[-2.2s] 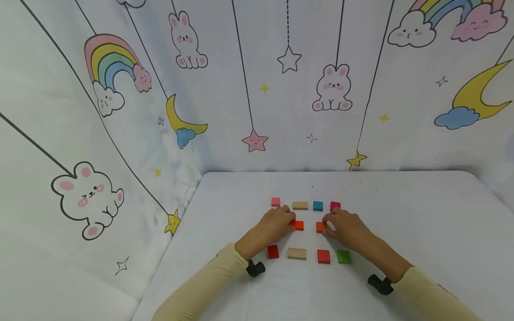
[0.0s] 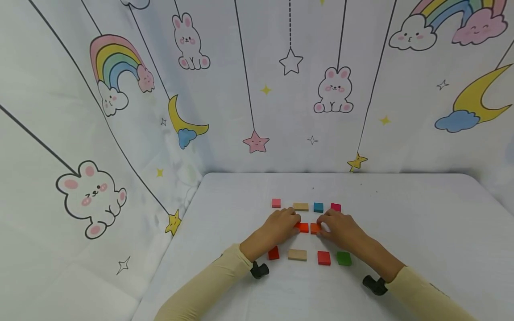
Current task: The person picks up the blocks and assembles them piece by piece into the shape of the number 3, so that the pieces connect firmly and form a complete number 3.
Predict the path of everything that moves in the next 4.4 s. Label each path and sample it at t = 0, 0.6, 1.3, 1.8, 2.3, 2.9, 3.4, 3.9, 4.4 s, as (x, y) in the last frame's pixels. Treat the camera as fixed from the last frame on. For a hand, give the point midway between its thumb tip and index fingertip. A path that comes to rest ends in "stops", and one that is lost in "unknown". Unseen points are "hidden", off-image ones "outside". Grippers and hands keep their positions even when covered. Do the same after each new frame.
right hand: (320, 234) (319, 234) (319, 234) (322, 230) (339, 210) (341, 211) (342, 212) (342, 214) (341, 216)

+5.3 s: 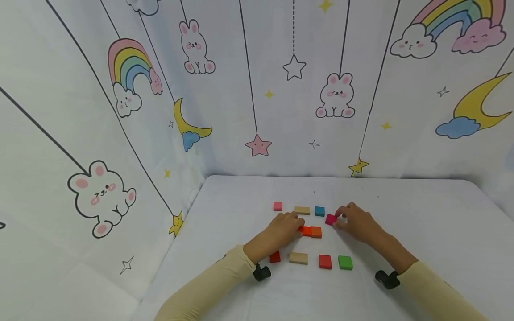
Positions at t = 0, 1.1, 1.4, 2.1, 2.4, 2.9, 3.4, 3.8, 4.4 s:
magenta square block: (331, 219) (325, 221) (324, 221) (321, 222) stops
right hand: (338, 224) (331, 227) (330, 227) stops

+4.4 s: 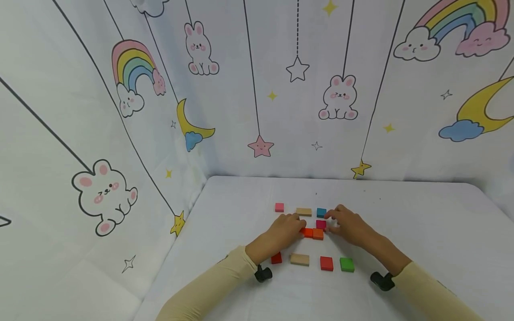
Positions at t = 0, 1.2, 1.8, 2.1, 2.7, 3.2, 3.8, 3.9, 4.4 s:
right hand: (328, 228) (327, 213) stops

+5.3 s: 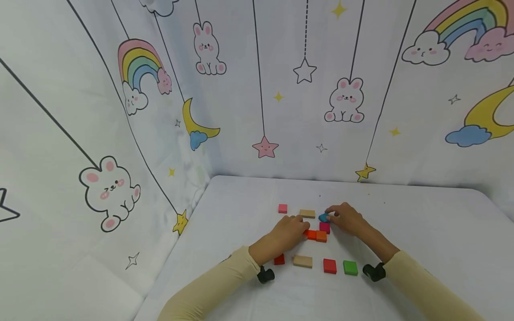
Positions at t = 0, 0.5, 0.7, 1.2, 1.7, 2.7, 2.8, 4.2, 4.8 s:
right hand: (330, 219) (330, 219) (330, 219) (326, 214) (313, 212) stops

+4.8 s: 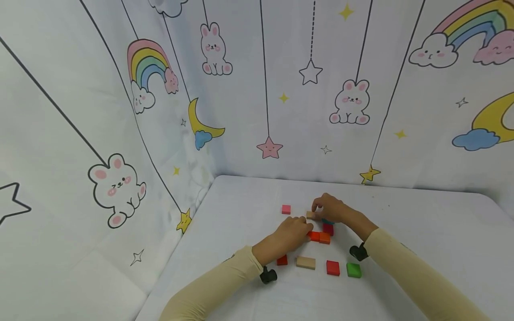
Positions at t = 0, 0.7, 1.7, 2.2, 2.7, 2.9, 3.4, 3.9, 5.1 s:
light pink square block: (286, 210) (286, 210) (286, 210) (286, 209) (286, 209) (286, 210) (288, 210) (290, 210) (300, 212)
right hand: (315, 217) (313, 216) (292, 210) (290, 211) (291, 212) (290, 212) (292, 212) (294, 213) (304, 216)

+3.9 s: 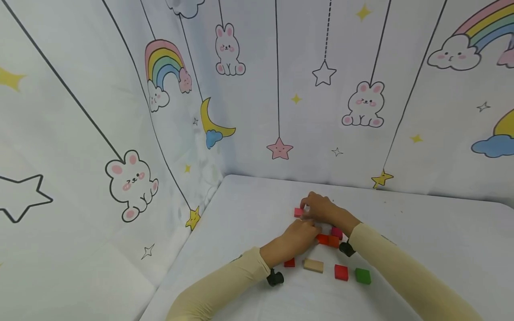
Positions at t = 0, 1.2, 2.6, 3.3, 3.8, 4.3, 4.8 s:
light pink square block: (299, 212) (308, 215) stops
right hand: (303, 215) (313, 218) (315, 218) (316, 219) (330, 225) (349, 251) (364, 269)

